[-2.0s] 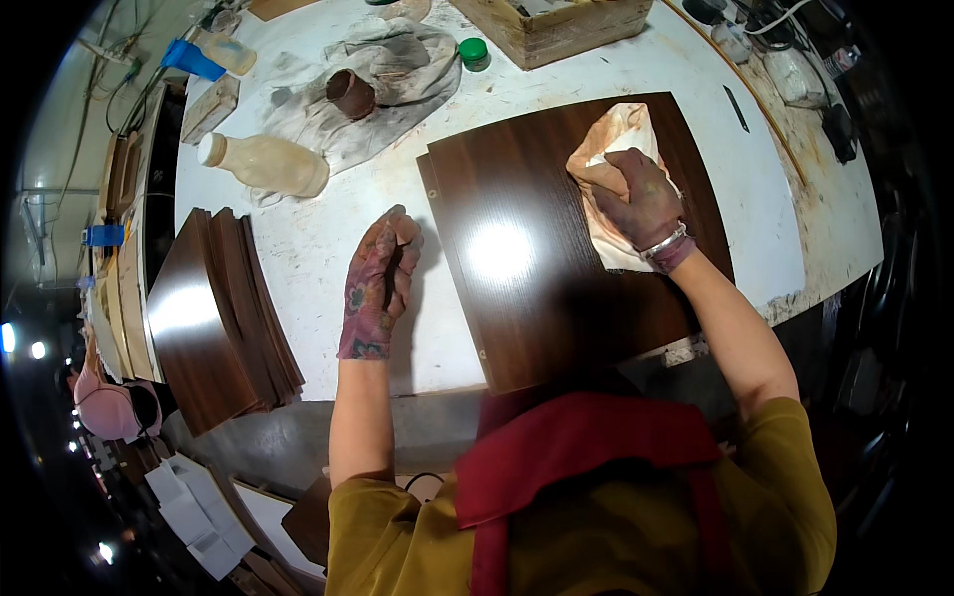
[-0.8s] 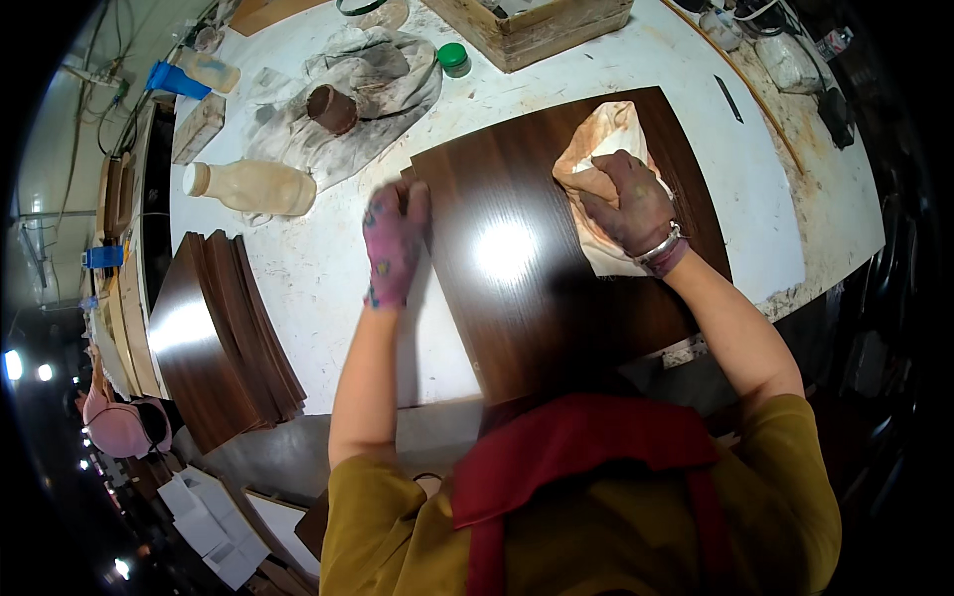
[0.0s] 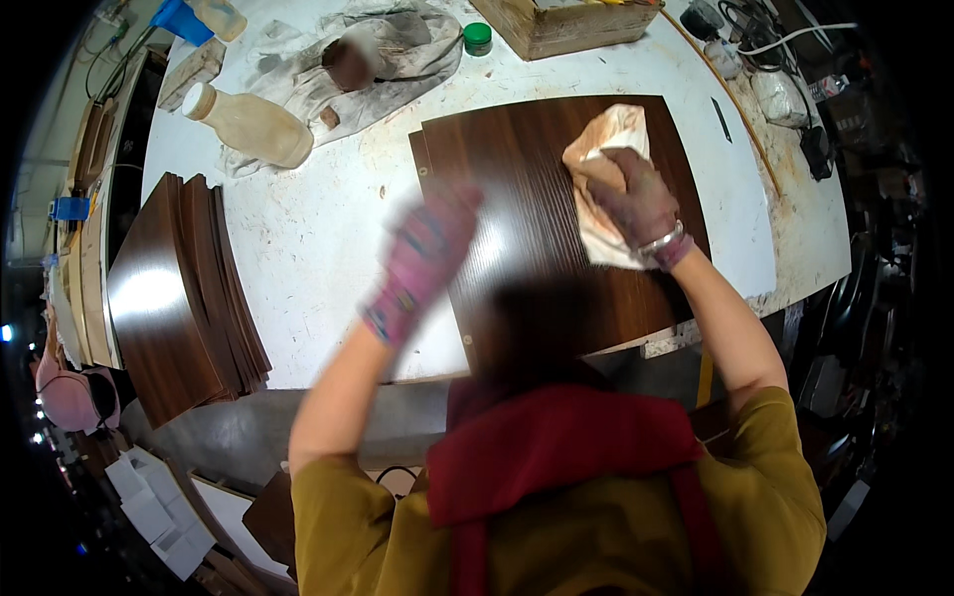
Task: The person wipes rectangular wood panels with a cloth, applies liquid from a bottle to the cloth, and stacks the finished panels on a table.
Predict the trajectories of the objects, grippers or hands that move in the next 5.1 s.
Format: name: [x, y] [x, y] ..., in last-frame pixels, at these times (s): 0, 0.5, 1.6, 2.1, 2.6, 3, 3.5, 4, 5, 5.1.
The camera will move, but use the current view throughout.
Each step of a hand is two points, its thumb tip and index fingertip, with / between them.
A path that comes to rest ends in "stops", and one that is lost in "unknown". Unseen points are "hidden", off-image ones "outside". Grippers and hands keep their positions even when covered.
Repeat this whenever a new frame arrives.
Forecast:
stained white wiping cloth: [607, 176] [468, 131] [572, 268] [703, 321] [748, 323] [688, 250] [530, 133] [517, 160] [689, 238] [674, 231]
dark brown wood panel: [555, 231] [555, 231] [552, 212] [727, 214] [584, 251] [531, 233] [564, 231] [564, 231] [554, 234] [551, 231]
left hand: [473, 226]/[476, 201] [564, 362]/[582, 323] [466, 97]/[446, 99] [518, 27]/outside [543, 391]/[578, 362] [448, 244]/[419, 209] [449, 221]/[428, 187] [436, 218]/[414, 183] [434, 201]/[406, 178] [431, 196]/[402, 179]
right hand: [590, 184]/[600, 161] [420, 182]/[444, 175] [527, 305]/[551, 274] [724, 292]/[725, 254] [764, 294]/[768, 272] [676, 268]/[696, 218] [465, 164]/[473, 142] [505, 155]/[515, 148] [668, 260]/[678, 230] [648, 263]/[658, 231]

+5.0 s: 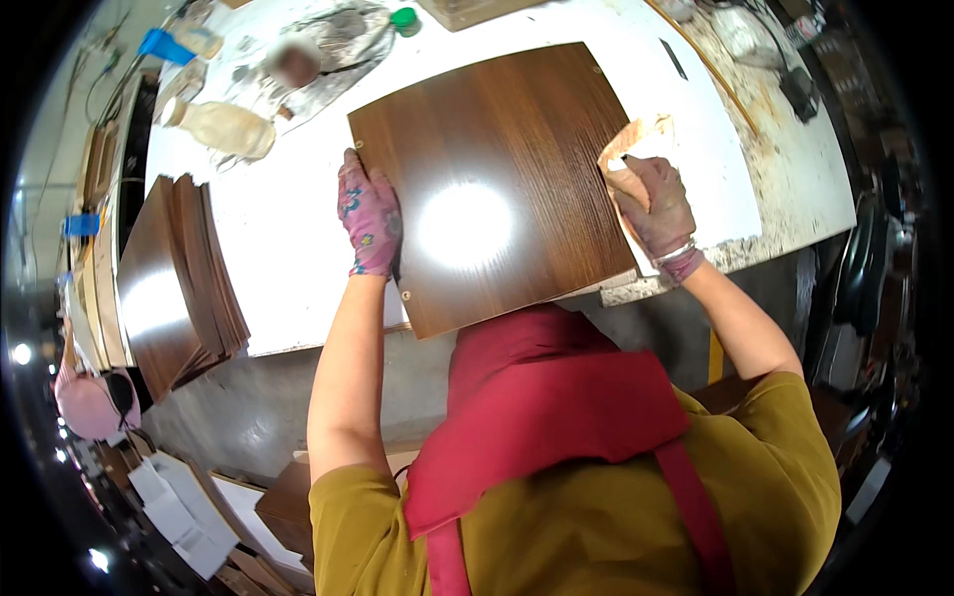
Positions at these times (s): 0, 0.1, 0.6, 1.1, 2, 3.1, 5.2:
stained white wiping cloth: [632, 171] [612, 165] [606, 187] [298, 315] [286, 331] [659, 160] [647, 112]
dark brown wood panel: [492, 186] [489, 184] [481, 185] [394, 193] [394, 193] hidden hidden
dark brown wood panel: [153, 294] [153, 294] [153, 294] [187, 277] [199, 333] [477, 193] [286, 157]
left hand: [375, 170]/[351, 153] [374, 166]/[350, 155] [296, 305]/[274, 283] [157, 374]/[152, 368] [201, 452]/[193, 433] [372, 279]/[379, 273] [110, 168]/[156, 56]
right hand: [613, 197]/[619, 165] [590, 203]/[593, 167] [601, 179]/[597, 144] [266, 298]/[257, 287] [227, 344]/[252, 316] [620, 109]/[614, 93] [699, 21]/outside

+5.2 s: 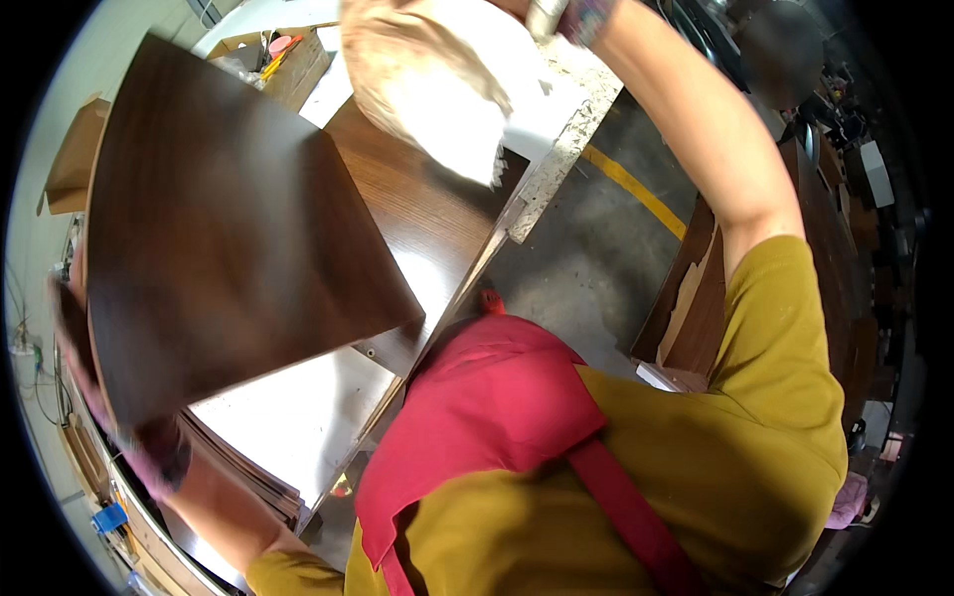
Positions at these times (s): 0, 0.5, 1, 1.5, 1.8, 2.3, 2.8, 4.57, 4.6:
stained white wiping cloth: [435, 82] [472, 96] [491, 104] [417, 195] [557, 114] [357, 193] [356, 138] [270, 210] [269, 218]
dark brown wood panel: [231, 246] [453, 96] [416, 191] [410, 179] [399, 200] [415, 200] [377, 219] stops
left hand: [109, 304]/[110, 222] [398, 195]/[382, 141] [370, 281]/[353, 243] [377, 282]/[362, 246] [363, 270]/[353, 238] [294, 207]/[276, 202] [294, 208]/[278, 203] [489, 283]/[492, 250] [489, 281]/[491, 248]
right hand: [418, 4]/outside outside [464, 73]/[456, 64] [430, 243]/[421, 230] [530, 90]/[532, 81] [373, 256]/[351, 240] [341, 170]/[338, 160] [247, 227]/[249, 212] [247, 233]/[249, 215]

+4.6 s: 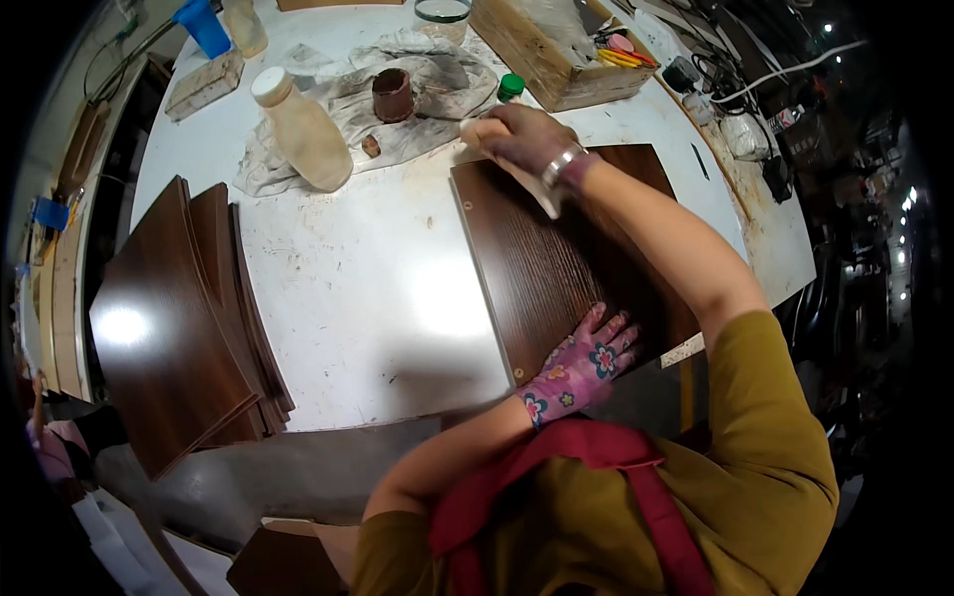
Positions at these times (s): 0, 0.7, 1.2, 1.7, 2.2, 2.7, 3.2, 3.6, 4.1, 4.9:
stained white wiping cloth: [504, 158] [503, 138] [491, 317] [530, 390] [387, 369] [306, 365] [288, 410] [314, 379] [332, 365] [330, 447]
dark brown wood panel: [164, 325] [164, 325] [164, 325] [164, 325] [164, 333] [170, 329] [174, 351] [187, 341] [187, 338] [202, 333]
left hand: [619, 373]/[638, 350] [619, 368]/[634, 352] [611, 371]/[625, 346] [612, 386]/[632, 364] [141, 442]/[123, 437] [153, 454]/[147, 455] [148, 454]/[146, 445] [146, 430]/[129, 427] [153, 459]/[157, 464] [177, 475]/[179, 460]
right hand: [475, 149]/[481, 133] [490, 123]/[495, 104] [515, 364]/[503, 347] [529, 401]/[501, 390] [331, 354]/[330, 340] [245, 362]/[260, 336] [241, 395]/[247, 367] [250, 361]/[275, 341] [276, 347]/[280, 341] [274, 418]/[260, 406]

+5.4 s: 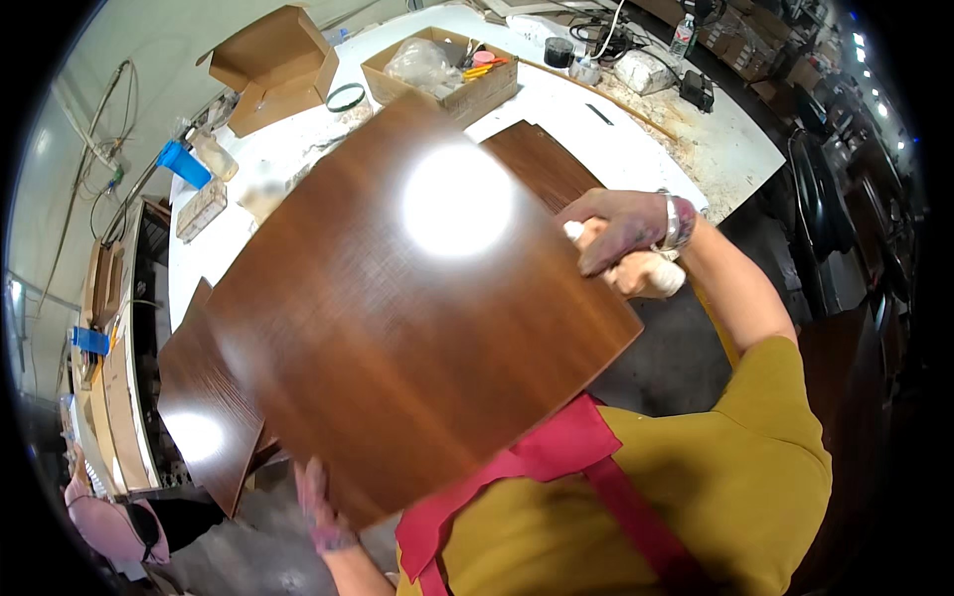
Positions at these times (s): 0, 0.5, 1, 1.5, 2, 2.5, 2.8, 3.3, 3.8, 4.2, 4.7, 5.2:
stained white wiping cloth: [634, 265] [655, 175] [612, 151] [429, 183] [454, 146] [622, 202] [561, 147] [558, 143] [564, 147] [586, 167] [684, 231] [585, 282]
dark brown wood panel: [417, 305] [499, 242] [499, 243] [505, 256] [510, 242] stops
left hand: [317, 472]/[311, 448] [443, 322]/[431, 307] [452, 310]/[450, 305] [461, 318]/[460, 307] [409, 317]/[416, 319] [483, 172]/[462, 154] [483, 171]/[462, 153] [486, 175]/[464, 156] [483, 177]/[462, 155] [481, 172]/[461, 154] [479, 165]/[463, 144] [504, 256]/[506, 219]
right hand: [581, 271]/[557, 260] [635, 155]/[628, 142] [580, 130]/[579, 135] [400, 241]/[404, 232] [461, 124]/[462, 113] [613, 229]/[607, 216] [538, 130]/[542, 138] [533, 125]/[537, 132] [539, 136]/[540, 138] [564, 159]/[561, 159] [668, 242]/[665, 236] [554, 300]/[555, 288]

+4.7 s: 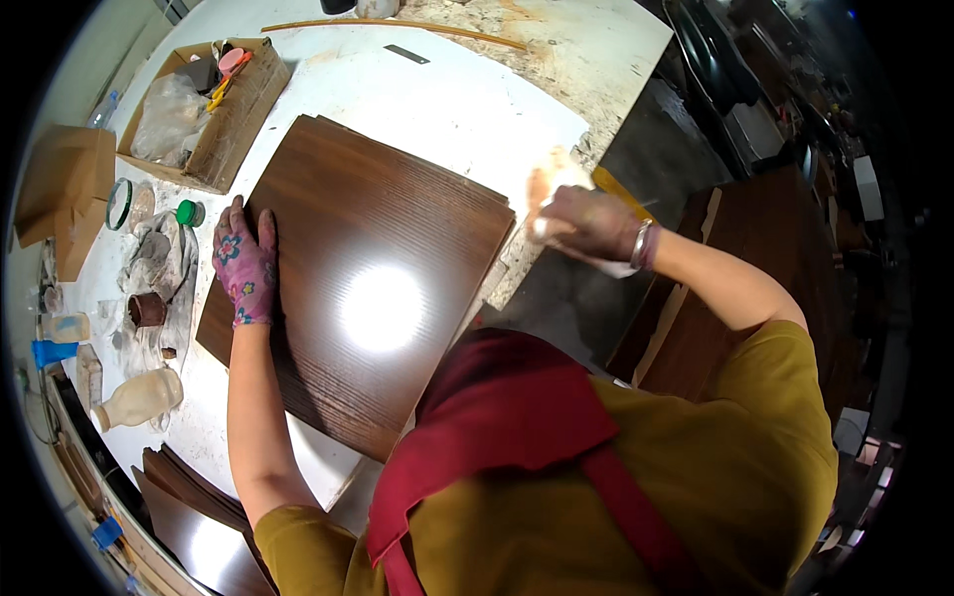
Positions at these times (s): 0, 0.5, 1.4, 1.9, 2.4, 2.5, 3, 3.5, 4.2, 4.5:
stained white wiping cloth: [563, 201] [448, 314] [366, 322] [293, 331] [292, 343] [295, 341] [303, 348] [313, 335] [241, 342] [211, 309]
plastic bottle with white cap: [142, 398] [142, 398] [142, 398] [142, 383] [204, 375] [198, 374] [182, 379] [136, 404] [137, 413] [137, 413]
left hand: [268, 216]/[241, 199] [341, 325]/[322, 284] [226, 375]/[221, 356] [117, 369]/[106, 376] [241, 370]/[225, 342] [233, 365]/[221, 339] [220, 357]/[212, 334] [112, 390]/[106, 389] [386, 352]/[368, 318] [385, 351]/[363, 318]
right hand: [543, 225]/[536, 214] [420, 352]/[415, 336] [357, 280]/[335, 222] [320, 351]/[289, 315] [290, 293]/[268, 308] [297, 291]/[273, 304] [293, 301]/[271, 326] [313, 296]/[281, 310] [264, 383]/[238, 355] [232, 352]/[221, 329]

